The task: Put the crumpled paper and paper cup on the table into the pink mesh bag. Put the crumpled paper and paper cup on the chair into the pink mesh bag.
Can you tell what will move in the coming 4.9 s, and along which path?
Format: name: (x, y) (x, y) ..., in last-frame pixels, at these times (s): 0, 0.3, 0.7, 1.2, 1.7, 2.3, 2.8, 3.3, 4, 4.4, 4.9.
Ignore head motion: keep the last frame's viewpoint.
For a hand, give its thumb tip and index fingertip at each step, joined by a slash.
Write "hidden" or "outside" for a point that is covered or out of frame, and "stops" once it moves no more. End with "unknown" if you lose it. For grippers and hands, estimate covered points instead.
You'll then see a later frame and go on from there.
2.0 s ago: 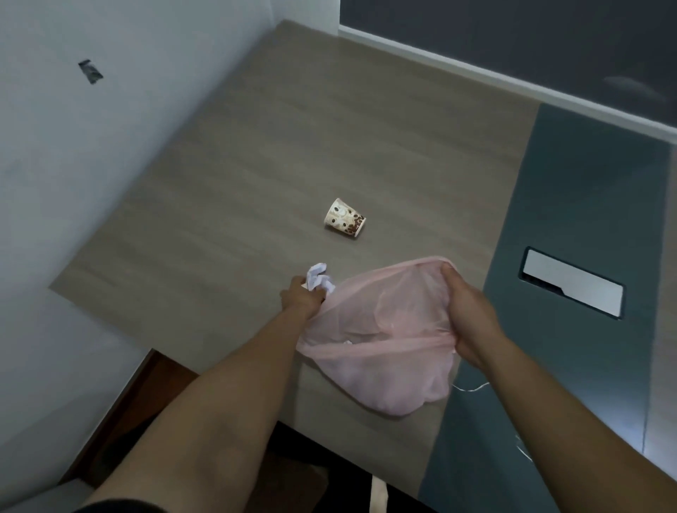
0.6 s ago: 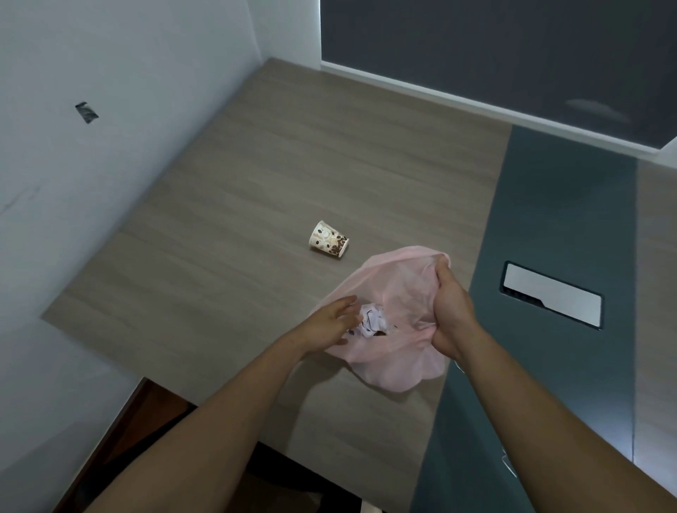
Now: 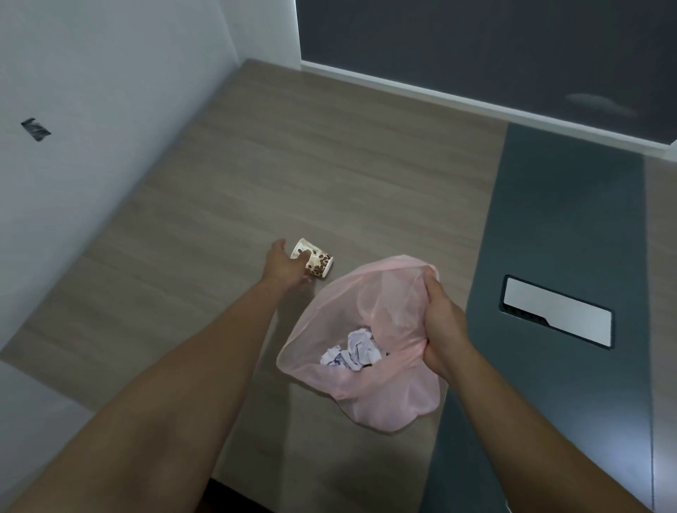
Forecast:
pink mesh bag: (368, 341) (370, 342) (366, 357) (373, 360) (349, 377) (311, 374) (278, 339) (291, 362) (266, 382) stops
patterned paper cup: (312, 259) (333, 274) (339, 286) (338, 256) (339, 374) (265, 387) hidden hidden hidden hidden hidden
black office chair: (227, 500) (227, 500) (227, 500) (227, 500) (227, 500) (227, 500) (227, 500) (227, 500) (227, 500) outside (238, 500)
left hand: (306, 253)/(283, 243) (314, 280)/(311, 276) (328, 284)/(322, 298) (322, 273)/(321, 270) (315, 385)/(319, 382) (194, 381)/(203, 392) (128, 317)/(168, 335) (170, 365)/(187, 359) outside/(157, 508) outside outside
right hand: (422, 272)/(402, 289) (427, 277)/(408, 295) (417, 307)/(400, 325) (434, 311)/(414, 329) (382, 316)/(356, 326) (323, 321)/(305, 332) (391, 317)/(361, 316) (394, 375)/(386, 360) outside/(361, 466) outside outside

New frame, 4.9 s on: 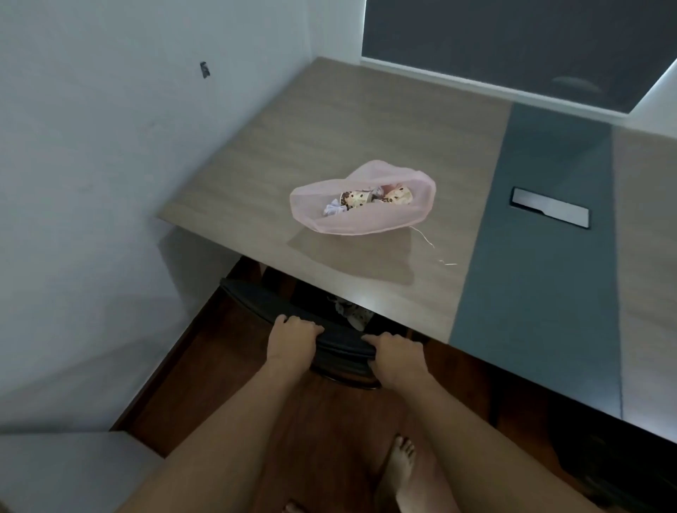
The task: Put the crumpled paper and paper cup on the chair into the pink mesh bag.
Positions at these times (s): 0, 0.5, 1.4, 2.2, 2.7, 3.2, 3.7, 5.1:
pink mesh bag: (365, 201) (365, 201) (365, 201) (364, 203) (356, 216) (390, 263) (352, 315) (319, 325)
black office chair: (317, 330) (316, 351) (288, 419) (295, 404) stops
left hand: (306, 330)/(322, 319) (277, 394)/(297, 373) outside/(243, 491) (271, 278)/(283, 279) (332, 219)/(323, 237) (312, 236)/(316, 242) (327, 313)/(333, 311) (259, 310)/(262, 318)
right hand: (371, 352)/(361, 329) (342, 427)/(333, 394) outside/(281, 494) (415, 204)/(416, 216) (417, 177)/(412, 178) (397, 162)/(387, 181) (364, 229)/(355, 251) (348, 271)/(353, 273)

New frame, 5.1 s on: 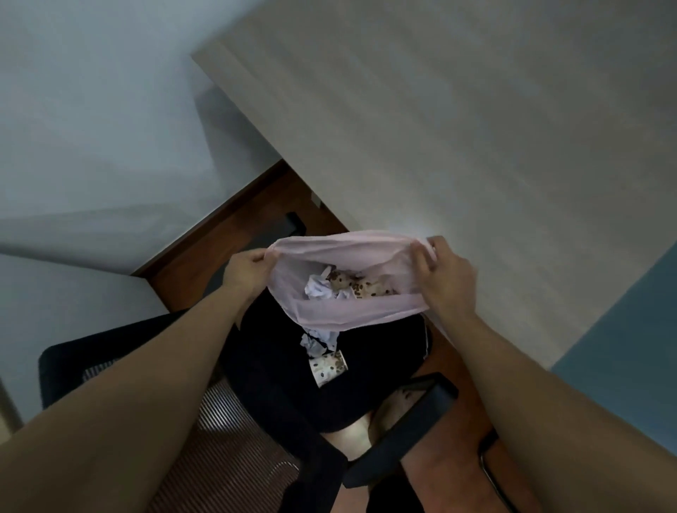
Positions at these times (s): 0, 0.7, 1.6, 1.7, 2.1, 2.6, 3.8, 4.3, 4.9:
pink mesh bag: (351, 280) (343, 277) (354, 273) stops
small crumpled white paper: (313, 345) (313, 345) (279, 315) (268, 296) (354, 277) (350, 293) hidden hidden hidden
crumpled white paper: (326, 337) (326, 337) (326, 337) (326, 337) (326, 337) (326, 337) (326, 337) (326, 337) (275, 272)
patterned paper cup: (328, 367) (328, 367) (328, 367) (328, 367) (328, 367) (328, 367) (347, 279) (330, 284) (330, 284)
left hand: (277, 250)/(279, 259) (285, 314)/(279, 311) (281, 312)/(280, 309) (270, 293)/(273, 287) (352, 274)/(344, 271) (322, 339)/(310, 346) (338, 287)/(332, 287) (305, 309)/(281, 304) (269, 276)/(264, 279)
right hand: (419, 248)/(424, 251) (404, 235)/(412, 214) (409, 230)/(419, 200) stops

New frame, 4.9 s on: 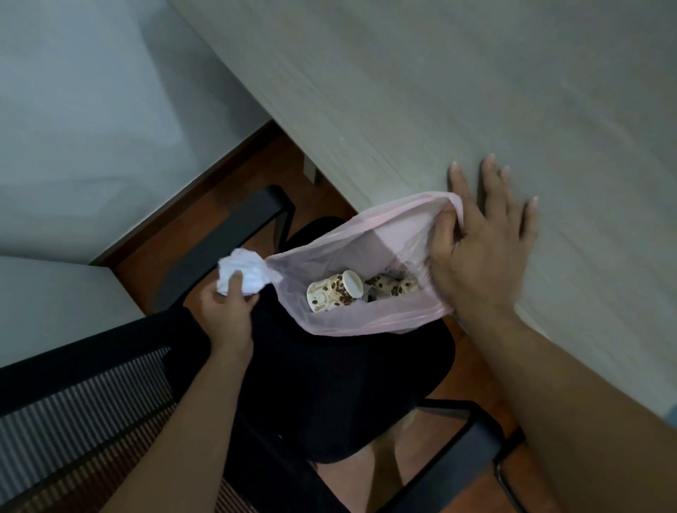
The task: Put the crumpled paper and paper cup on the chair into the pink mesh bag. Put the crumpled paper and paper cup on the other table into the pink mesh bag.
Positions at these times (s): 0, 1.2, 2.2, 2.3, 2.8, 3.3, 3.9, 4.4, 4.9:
pink mesh bag: (368, 270) (355, 277) outside outside outside outside stops
black office chair: (270, 402) (270, 402) (270, 402) (270, 402) (270, 402) (270, 402) (210, 501) outside (248, 478)
crumpled white paper: (246, 271) (630, 114) stops
left hand: (242, 274)/(237, 277) (260, 291)/(270, 302) unknown

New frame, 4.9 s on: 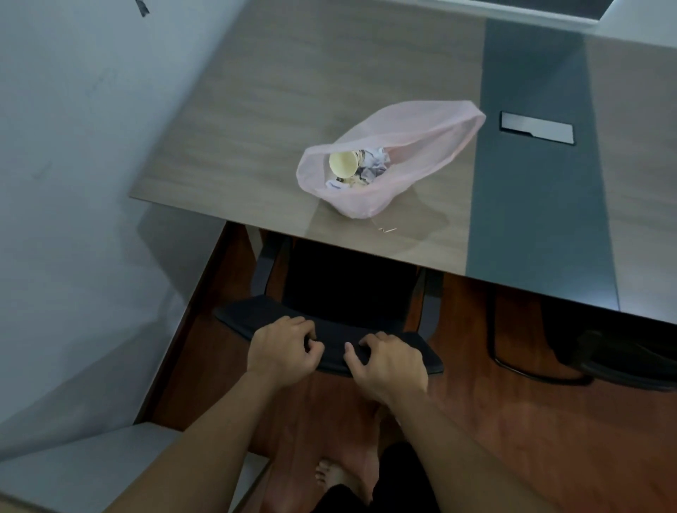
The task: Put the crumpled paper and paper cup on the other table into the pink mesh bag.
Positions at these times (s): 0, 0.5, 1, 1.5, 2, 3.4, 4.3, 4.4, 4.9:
pink mesh bag: (383, 157) (383, 157) (383, 157) (383, 157) (365, 140) outside outside outside outside
black office chair: (336, 315) (338, 264) (337, 238) (365, 213) (365, 213) (365, 213) hidden hidden hidden
left hand: (313, 340)/(308, 344) (320, 273)/(309, 277) (322, 244)/(310, 241) (293, 212)/(291, 216) (274, 179)/(285, 190) outside unknown
right hand: (348, 343)/(364, 343) (350, 272)/(367, 281) (344, 252)/(363, 262) (381, 209)/(385, 222) (416, 118)/(408, 105) outside outside outside outside

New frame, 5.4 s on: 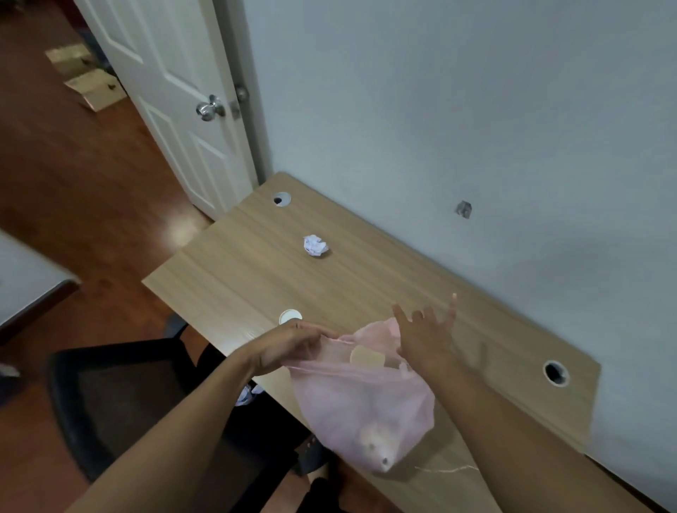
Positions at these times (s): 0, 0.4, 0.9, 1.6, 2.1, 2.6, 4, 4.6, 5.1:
pink mesh bag: (362, 397) (357, 364) (360, 357) (359, 350) (356, 333) (362, 315) (368, 341) (338, 336) (332, 349)
patterned paper cup: (290, 318) (290, 318) (279, 305) (361, 343) (347, 320) stops
crumpled white paper ball: (315, 245) (315, 245) (315, 245) (315, 245) (317, 244) (320, 274) hidden hidden hidden
left hand: (313, 340)/(341, 342) (275, 291)/(293, 288) (295, 311)/(281, 300) (380, 331)/(361, 326) (327, 236)/(327, 241) (325, 266)/(323, 262) (295, 271)/(293, 292) (265, 287)/(257, 276) (176, 394)/(181, 376)
right hand: (401, 340)/(399, 304) (423, 324)/(430, 336) (426, 309)/(438, 332) (414, 286)/(400, 293) (421, 278)/(405, 280) (416, 263)/(402, 267) (437, 293)/(433, 312) (417, 338)/(418, 334) (362, 426)/(361, 426)

